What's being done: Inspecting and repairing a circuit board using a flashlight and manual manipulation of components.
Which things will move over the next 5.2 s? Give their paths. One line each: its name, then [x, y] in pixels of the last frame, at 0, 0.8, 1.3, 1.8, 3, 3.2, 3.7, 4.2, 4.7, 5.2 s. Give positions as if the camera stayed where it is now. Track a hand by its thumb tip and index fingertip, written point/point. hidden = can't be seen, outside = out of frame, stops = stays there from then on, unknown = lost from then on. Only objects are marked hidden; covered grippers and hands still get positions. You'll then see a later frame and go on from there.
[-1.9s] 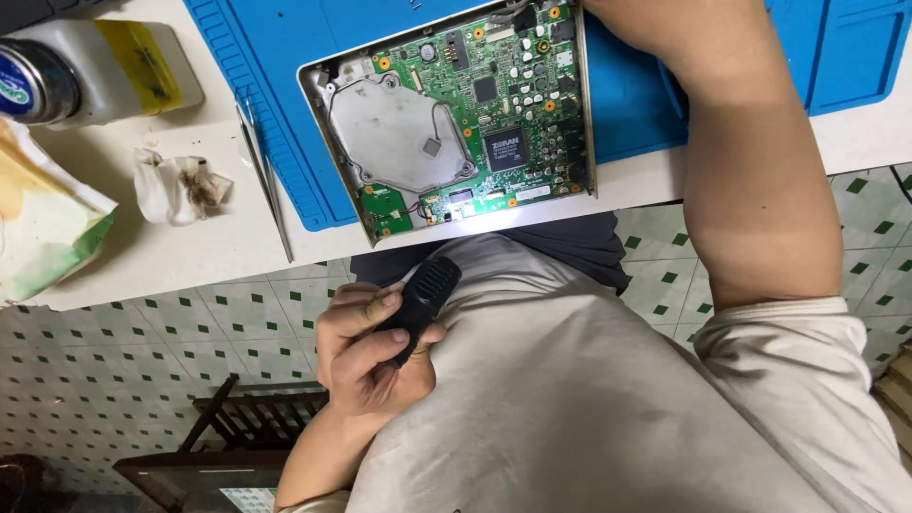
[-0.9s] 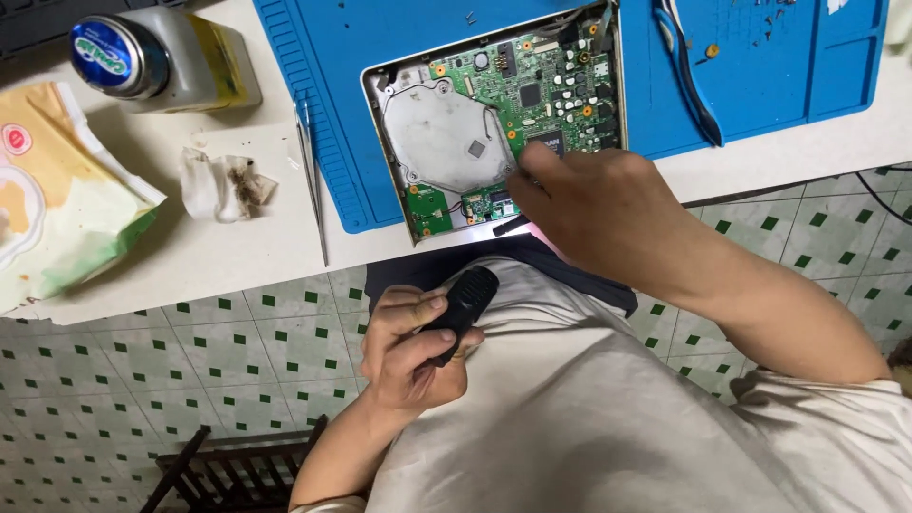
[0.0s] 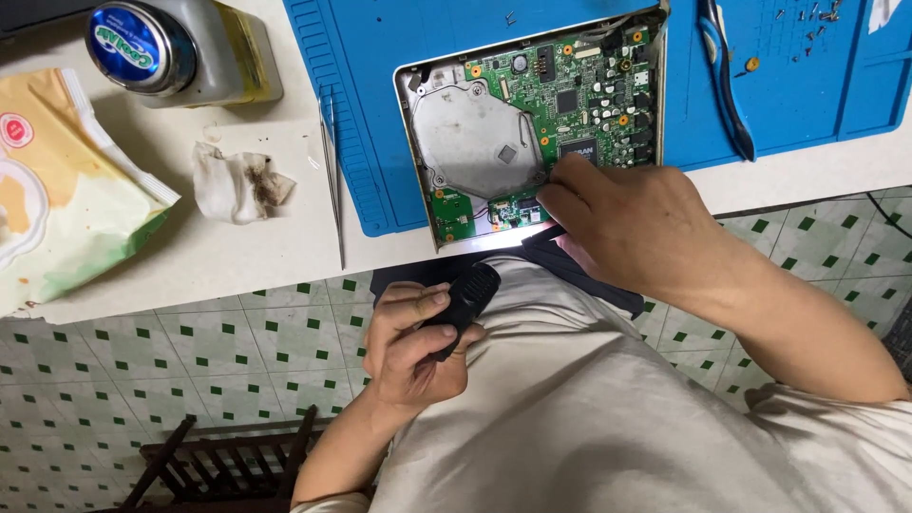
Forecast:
black flashlight: [462, 306] [445, 312] [435, 314] [453, 310] [656, 241] [706, 192] [708, 178] [702, 185] [691, 190] [689, 192]
thin black pen-like tool: [546, 234] [486, 250] [471, 241] [499, 228] [695, 224] [728, 223] [746, 192] [738, 191] hidden hidden
left hand: [478, 330]/[447, 332] [467, 332]/[433, 342] [460, 341]/[425, 352] [475, 339]/[442, 349] [549, 307]/[482, 217] [544, 290]/[490, 206] [523, 258]/[508, 231] [533, 279]/[504, 235] [524, 242]/[503, 239] [508, 230]/[498, 236]
right hand: [568, 228]/[564, 209] [514, 217]/[496, 227] [501, 197]/[485, 209] [508, 185]/[505, 200] [633, 261]/[680, 227] [694, 219]/[714, 182] [713, 195]/[692, 164] [710, 201]/[685, 171] [696, 205]/[671, 180] [699, 203]/[688, 189]

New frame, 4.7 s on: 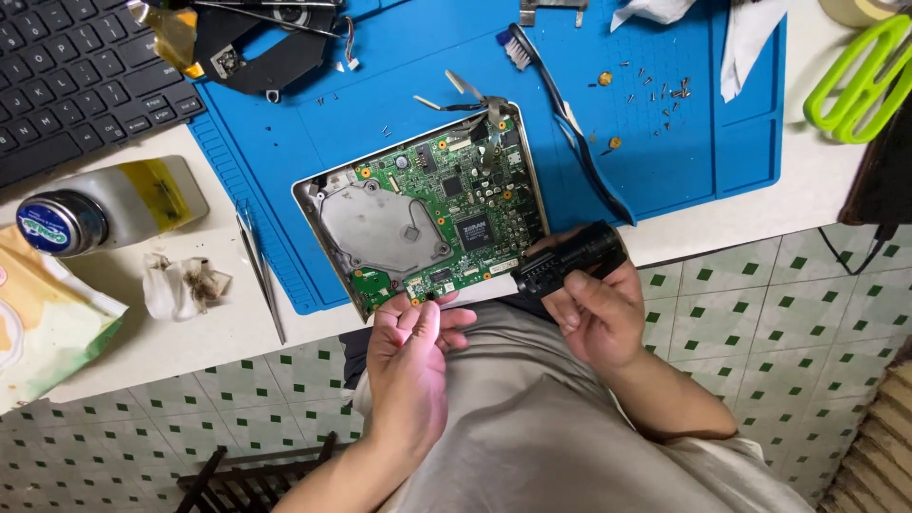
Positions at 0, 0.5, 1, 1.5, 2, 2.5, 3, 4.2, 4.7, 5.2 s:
black flashlight: [570, 261] [567, 264] [558, 265] [552, 262] [561, 262] [547, 251] [551, 248] [542, 231] [548, 233] [552, 223]
left hand: [436, 311]/[416, 310] [424, 299]/[415, 306] [409, 290]/[416, 293] [397, 267]/[420, 280] [416, 267]/[423, 287] [408, 268]/[416, 294] [405, 269]/[414, 293] [444, 298]/[405, 310] [584, 325]/[567, 339] [695, 357]/[655, 361]
right hand: [572, 277]/[556, 251] [572, 276]/[568, 259] [555, 281]/[562, 261] [547, 276]/[564, 253] [563, 276]/[573, 240] [551, 279]/[553, 235] [553, 275]/[551, 236] [562, 234]/[562, 228] [570, 242]/[569, 236] [586, 248]/[571, 229]

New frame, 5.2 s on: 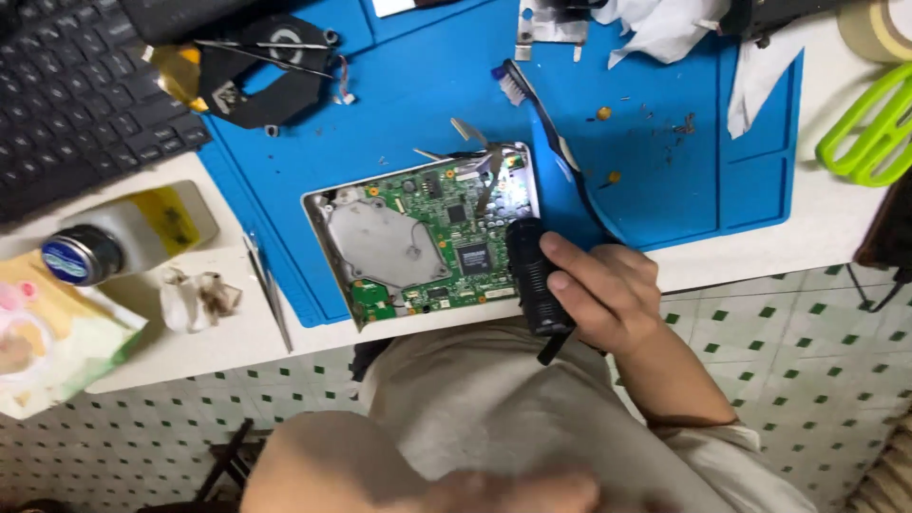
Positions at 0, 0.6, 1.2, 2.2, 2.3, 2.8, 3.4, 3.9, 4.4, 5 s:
black flashlight: [537, 276] [523, 286] [522, 283] [517, 275] stops
thin black pen-like tool: [553, 346] [538, 349] [534, 346] hidden hidden hidden [526, 338] stops
bunch of grey ribbon cables: [477, 154] [484, 140] [490, 140] [465, 112] [468, 106] [445, 151] [455, 145] stops
left hand: outside/[567, 501] [453, 146]/[478, 136] [504, 156]/[521, 153] [483, 134]/[488, 131] [487, 131]/[495, 127] [380, 179]/[404, 154] [454, 171]/[437, 174] [447, 165]/[436, 170] [435, 177]/[425, 179] [418, 214]/[436, 189]
right hand: [570, 303]/[555, 285] [543, 286]/[536, 285] [550, 288]/[525, 278] [542, 272]/[529, 273] [543, 275]/[529, 274] [540, 280]/[526, 275] [539, 285]/[514, 273] [541, 293]/[513, 278] [545, 295]/[524, 271] [549, 296]/[525, 268]

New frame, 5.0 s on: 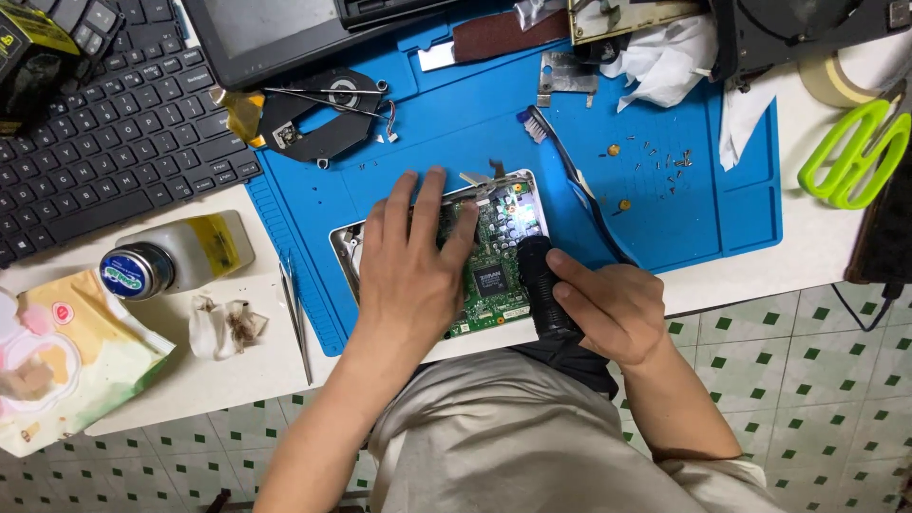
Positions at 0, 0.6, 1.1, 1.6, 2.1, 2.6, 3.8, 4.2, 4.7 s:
black flashlight: [544, 289] [546, 291] [543, 288] [519, 333] [475, 349] [465, 344] [466, 335] [463, 331] [461, 326]
thin black pen-like tool: [562, 352] [562, 351] [560, 350] [545, 397] [511, 411] [608, 198] hidden hidden hidden
left hand: [456, 234]/[473, 211] [440, 211]/[456, 200] [390, 208]/[430, 172] [469, 314]/[458, 317] [464, 352]/[477, 326] [460, 338]/[468, 324] [451, 332]/[470, 315] [460, 321]/[467, 310] [458, 317]/[465, 307]
right hand: [576, 309]/[553, 283] [569, 306]/[550, 289] [564, 287]/[560, 287] [542, 329]/[539, 326] [507, 375]/[503, 350] [609, 213]/[612, 167] [462, 194]/[469, 195] [475, 178]/[477, 206] [460, 183]/[465, 179]

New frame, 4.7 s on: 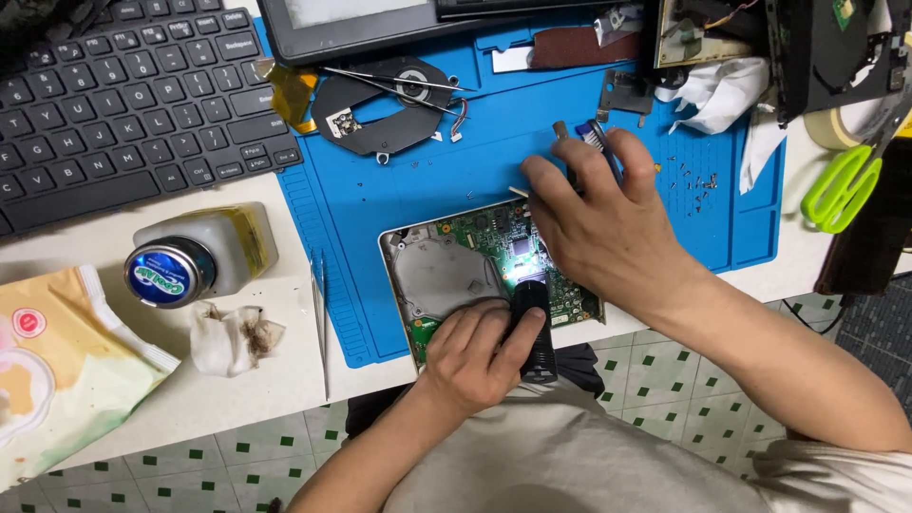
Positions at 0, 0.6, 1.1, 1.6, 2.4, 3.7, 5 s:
bunch of grey ribbon cables: [549, 182] [537, 185] [536, 183] [526, 186] [564, 185] [559, 190] [551, 200]
left hand: [528, 321]/[540, 311] [525, 321]/[538, 315] [538, 313]/[550, 309] [546, 321]/[552, 314] [509, 321]/[553, 308] [526, 311]/[547, 306] [525, 312]/[547, 306]
right hand: [534, 185]/[537, 181] [541, 184]/[551, 206] [543, 184]/[549, 204] [535, 191]/[552, 211] [556, 207]/[542, 205] [520, 210]/[561, 218] [565, 191]/[565, 221]

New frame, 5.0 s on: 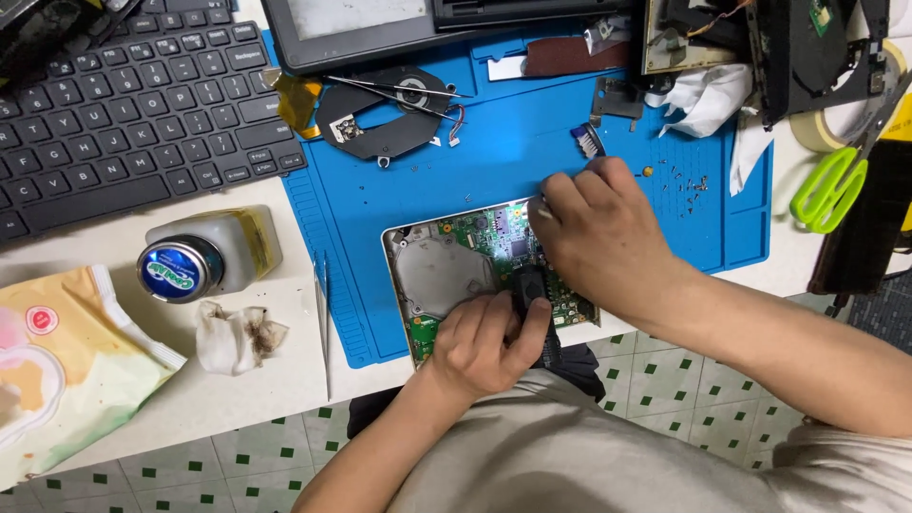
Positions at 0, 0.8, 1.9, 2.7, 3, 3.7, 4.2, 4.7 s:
black flashlight: [533, 313] [533, 319] [529, 321] [532, 322] [541, 327] [599, 307] [591, 298] [601, 291]
bunch of grey ribbon cables: [544, 204] [542, 209] [529, 226] [546, 229] [602, 200] [602, 200] [598, 184] [606, 177]
left hand: [521, 312]/[542, 304] [505, 324]/[544, 299] [506, 329]/[547, 304] [513, 321]/[549, 301] [537, 317]/[551, 307] [520, 215]/[524, 213] [520, 230]/[544, 204] [538, 204]/[554, 199]
right hand: [558, 195]/[559, 224] [532, 209]/[540, 214] [532, 206]/[545, 217] [552, 206]/[552, 204] [610, 237]/[576, 232] [612, 288]/[594, 277] [612, 304]/[576, 284] [632, 298]/[585, 280]

